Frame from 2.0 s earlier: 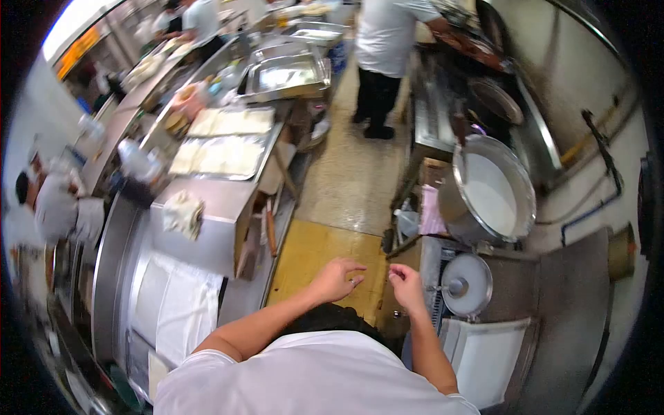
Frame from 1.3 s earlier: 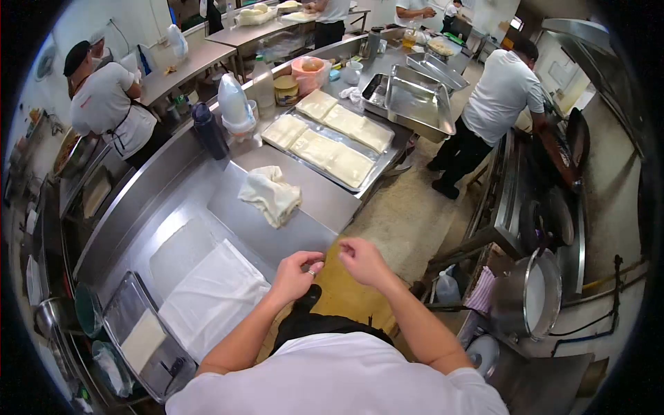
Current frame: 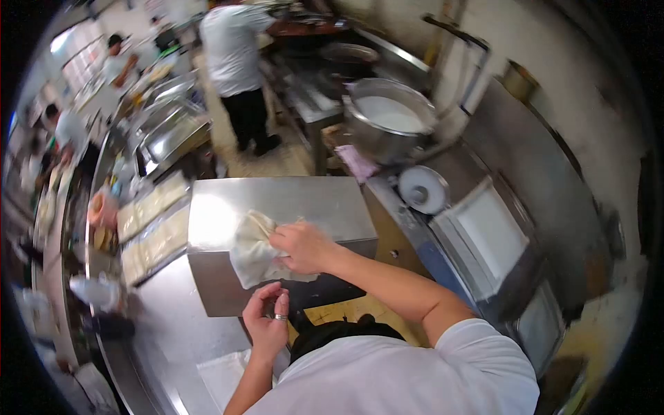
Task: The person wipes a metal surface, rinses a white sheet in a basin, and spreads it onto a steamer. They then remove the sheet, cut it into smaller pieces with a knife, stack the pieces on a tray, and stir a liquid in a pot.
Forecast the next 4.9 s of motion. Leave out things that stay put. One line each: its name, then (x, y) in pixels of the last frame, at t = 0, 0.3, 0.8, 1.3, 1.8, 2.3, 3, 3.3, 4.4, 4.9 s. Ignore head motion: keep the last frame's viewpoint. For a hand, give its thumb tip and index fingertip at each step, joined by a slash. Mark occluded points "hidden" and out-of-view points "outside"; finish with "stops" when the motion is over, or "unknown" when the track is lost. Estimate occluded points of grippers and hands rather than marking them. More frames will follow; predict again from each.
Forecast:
stainless steel steamer lid: (282, 241) (424, 230) (512, 242) (497, 225) (488, 223) (487, 224) (491, 217) (495, 223) stops
crumpled cream rag: (261, 250) (424, 226) (530, 231) (516, 217) (507, 215) (505, 216) (508, 210) stops
white cloth sheet: (228, 376) (228, 376) (228, 376) (228, 376) (228, 376) (228, 376) (228, 376) (228, 376) (228, 376) (247, 406)
left hand: (283, 296)/(278, 286) (414, 283)/(413, 276) (461, 239)/(460, 234) (452, 203)/(451, 200) (450, 197)/(448, 195) (449, 197)/(448, 196) (454, 206)/(453, 203) (456, 228)/(453, 224) (346, 373)/(334, 367) outside
right hand: (277, 259)/(280, 245) (443, 239)/(452, 230) (539, 230)/(544, 233) (523, 210)/(530, 216) (515, 208)/(521, 212) (513, 209)/(519, 215) (512, 211)/(518, 213) (470, 235)/(475, 227) (347, 361)/(339, 350) outside/(288, 414)

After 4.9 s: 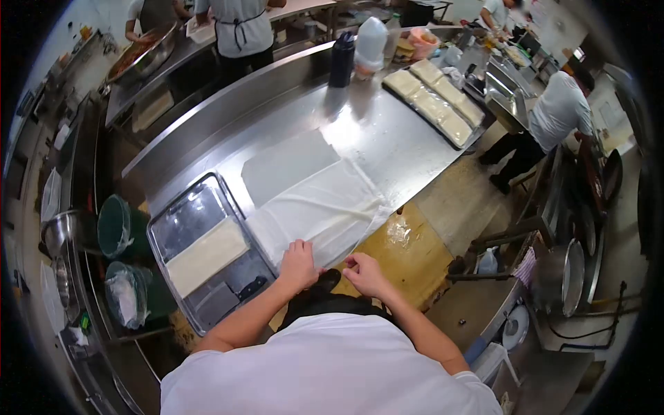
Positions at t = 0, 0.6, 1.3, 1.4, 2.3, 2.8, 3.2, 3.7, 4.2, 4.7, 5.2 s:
white cloth sheet: (320, 215) (304, 203) (353, 239) (365, 254) outside hidden outside outside outside hidden outside
left hand: (322, 267)/(311, 249) (300, 237)/(294, 235) (358, 314)/(361, 316) (370, 328)/(371, 331) outside unknown
right hand: (344, 271)/(348, 261) (329, 237)/(326, 229) (439, 259)/(437, 259) (449, 277)/(447, 275) outside outside outside outside outside outside outside

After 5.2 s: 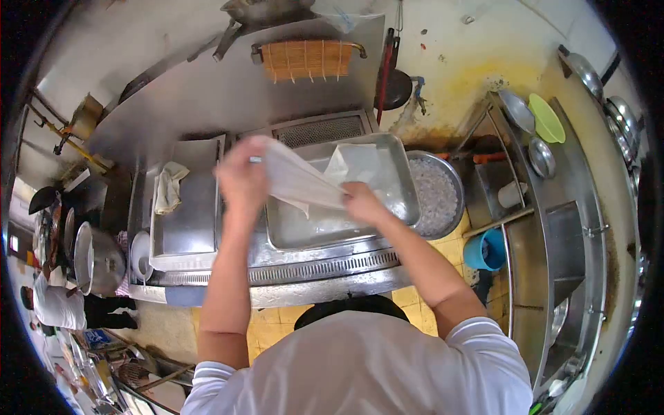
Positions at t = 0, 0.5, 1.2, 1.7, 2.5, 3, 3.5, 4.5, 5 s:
white cloth sheet: (309, 185) (298, 191) (322, 216) (324, 221) (334, 219) (321, 214) (310, 197) (297, 195) (335, 207)
left hand: (259, 155)/(261, 140) (229, 165)/(234, 145) (297, 192)/(305, 179) (305, 187)/(314, 175) (323, 178)/(325, 172) (301, 180)/(316, 166) (271, 172)/(281, 157) (221, 162)/(222, 151) (317, 188)/(309, 174)
right hand: (343, 200)/(339, 191) (363, 201)/(359, 193) (327, 193)/(320, 182) (317, 192)/(309, 184) (331, 190)/(324, 188) (327, 195)/(319, 183) (330, 199)/(325, 191) (368, 199)/(364, 193) (364, 170)/(364, 173)

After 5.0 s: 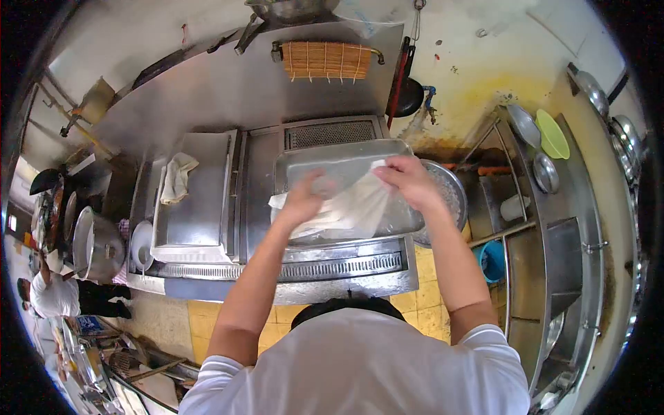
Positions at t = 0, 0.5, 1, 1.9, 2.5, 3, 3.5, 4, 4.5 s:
white cloth sheet: (348, 207) (331, 201) (333, 219) (329, 208) (327, 210) (340, 210) (330, 202) (334, 218) (353, 209)
left hand: (330, 187)/(323, 173) (318, 150)/(318, 144) (332, 192)/(333, 185) (310, 171)/(313, 162) (265, 184)/(264, 183) (357, 170)/(355, 160) (299, 161)/(308, 145) (302, 202)/(298, 202) (342, 161)/(341, 160)
right hand: (379, 173)/(378, 176) (357, 189)/(352, 189) (342, 197)/(334, 188) (352, 191)/(348, 189) (386, 195)/(384, 194) (356, 149)/(348, 147) (380, 195)/(376, 196) (368, 208)/(370, 205) (350, 169)/(344, 169)

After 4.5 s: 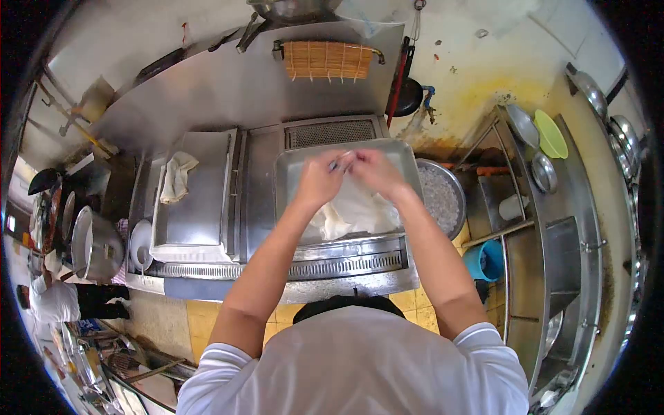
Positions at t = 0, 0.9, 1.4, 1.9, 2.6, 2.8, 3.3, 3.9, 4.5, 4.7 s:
white cloth sheet: (355, 207) (335, 205) (328, 209) (334, 217) (328, 204) (339, 220) (342, 213) (374, 205) (381, 194) (398, 185)
left hand: (344, 159)/(343, 158) (300, 158)/(307, 149) (297, 171)/(305, 161) (310, 218)/(302, 216) (275, 167)/(277, 158) (324, 186)/(330, 177) (337, 172)/(335, 172) (348, 194)/(347, 180) (352, 213)/(352, 212) (313, 208)/(316, 203)
right hand: (352, 167)/(346, 167) (382, 193)/(378, 189) (368, 183)/(365, 177) (381, 208)/(382, 204) (385, 206)/(382, 201) (339, 194)/(334, 187) (338, 192)/(338, 191) (357, 170)/(364, 175) (406, 130)/(412, 141) (461, 108)/(461, 121)

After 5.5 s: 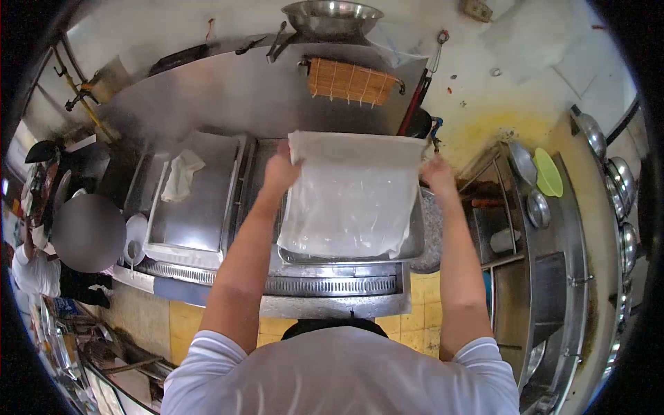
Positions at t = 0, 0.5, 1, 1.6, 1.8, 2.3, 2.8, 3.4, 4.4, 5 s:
white cloth sheet: (353, 195) (351, 208) stops
left hand: (303, 161)/(295, 152) (296, 248)/(298, 246) (307, 294)/(304, 287) (270, 361)/(267, 359) (248, 376)/(245, 376) outside/(214, 413) (218, 407)/(215, 403) (317, 378)/(311, 372) (489, 286)/(490, 279) (530, 237)/(528, 234)
right hand: (423, 169)/(422, 163) (404, 250)/(404, 248) (347, 274)/(346, 262) (285, 304)/(288, 299) (251, 334)/(253, 327) (211, 403)/(206, 395) (224, 403)/(219, 395) (332, 364)/(328, 355) (501, 285)/(500, 281) (588, 158)/(585, 154)

